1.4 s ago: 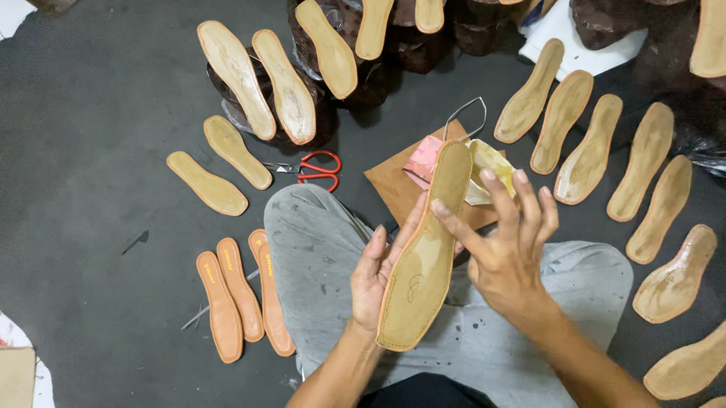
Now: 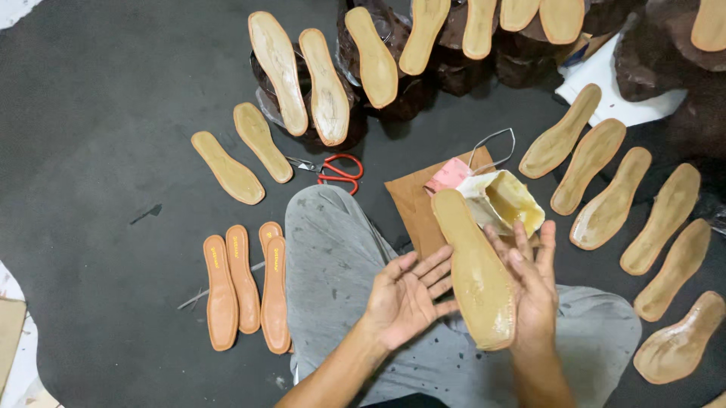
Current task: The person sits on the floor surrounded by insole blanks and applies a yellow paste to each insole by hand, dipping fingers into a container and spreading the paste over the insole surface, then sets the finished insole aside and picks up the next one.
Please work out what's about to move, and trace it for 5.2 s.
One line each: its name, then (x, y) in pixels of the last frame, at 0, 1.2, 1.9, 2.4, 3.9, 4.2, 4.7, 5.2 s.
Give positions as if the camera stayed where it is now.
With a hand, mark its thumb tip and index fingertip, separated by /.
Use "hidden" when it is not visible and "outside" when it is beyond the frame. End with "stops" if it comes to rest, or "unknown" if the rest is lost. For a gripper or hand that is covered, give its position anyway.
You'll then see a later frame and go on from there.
tan insole with orange edge: (475, 270) (191, 187) stops
tan insole with orange edge: (220, 292) (220, 292) (201, 262) (329, 257) (468, 264) (459, 268) (433, 241) (444, 308)
left hand: (414, 254)/(457, 249) (203, 223)/(169, 213) (213, 273)/(192, 257) (290, 246)/(334, 215) (441, 233)/(481, 209) (450, 236)/(483, 221) (377, 217)/(416, 183) (417, 260)/(440, 214)
right hand: (518, 257)/(548, 222) (579, 225)/(540, 206) (524, 239)/(542, 207) (500, 213)/(509, 211) (448, 351)/(422, 294) (442, 366)/(413, 320) (440, 308)/(509, 222) (493, 240)/(470, 201)

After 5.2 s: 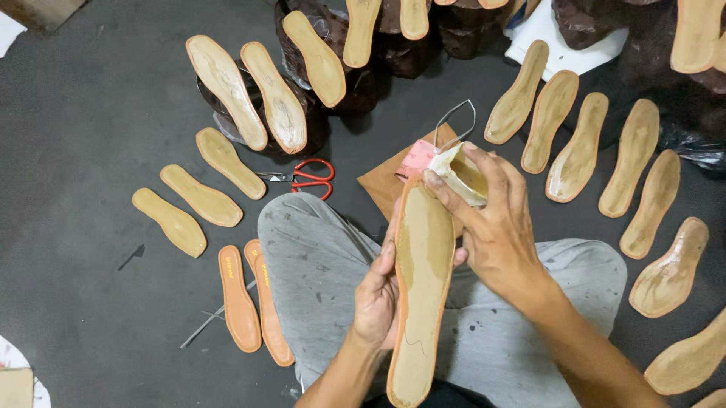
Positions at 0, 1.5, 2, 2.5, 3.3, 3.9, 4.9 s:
tan insole with orange edge: (421, 289) (379, 255) (416, 223) (422, 227) (421, 241) (381, 239) (402, 279)
left hand: (385, 248)/(403, 199) (342, 239)/(377, 212) (364, 215)/(413, 182) (365, 213)/(425, 182) (403, 232)/(433, 200) (337, 217)/(352, 172) (343, 230)/(398, 189)
right hand: (459, 213)/(426, 181) (480, 184)/(493, 185) (445, 273)/(407, 242) (455, 245)/(407, 242) (443, 293)/(386, 326) (411, 315)/(449, 208) (442, 224)/(390, 222)

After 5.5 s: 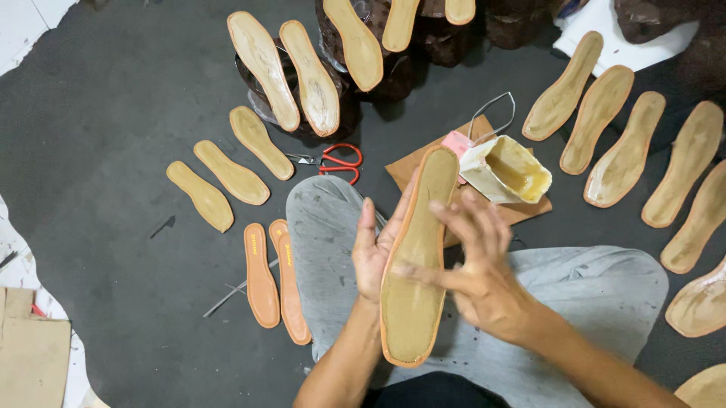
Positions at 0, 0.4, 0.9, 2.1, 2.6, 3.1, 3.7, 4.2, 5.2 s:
tan insole with orange edge: (419, 256) (410, 254) (382, 250) (304, 162) (298, 156) stops
tan insole with orange edge: (261, 275) (261, 275) (261, 275) (261, 275) (258, 276) (245, 260) (326, 236) (435, 210) (463, 222)
left hand: (369, 203)/(423, 169) (390, 221)/(412, 174) (365, 214)/(384, 166) (309, 155)/(291, 139) (276, 231)/(260, 216) (251, 276)/(221, 257) (291, 241)/(340, 204) (402, 185)/(429, 150) (430, 200)/(472, 167)
right hand: (455, 270)/(405, 261) (457, 276)/(404, 284) (471, 256)/(425, 241) (576, 190)/(544, 193) (559, 185)/(535, 197) (527, 224)/(546, 184) (501, 182)/(513, 178) (554, 277)/(498, 223) (453, 323)/(423, 272)

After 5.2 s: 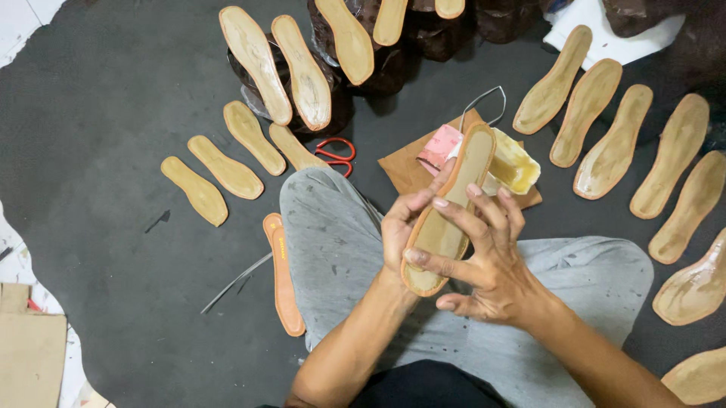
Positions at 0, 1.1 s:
tan insole with orange edge: (449, 211) (417, 213)
left hand: (418, 190)/(459, 157) (381, 189)/(415, 160)
right hand: (439, 309)/(411, 260) (489, 204)/(481, 158)

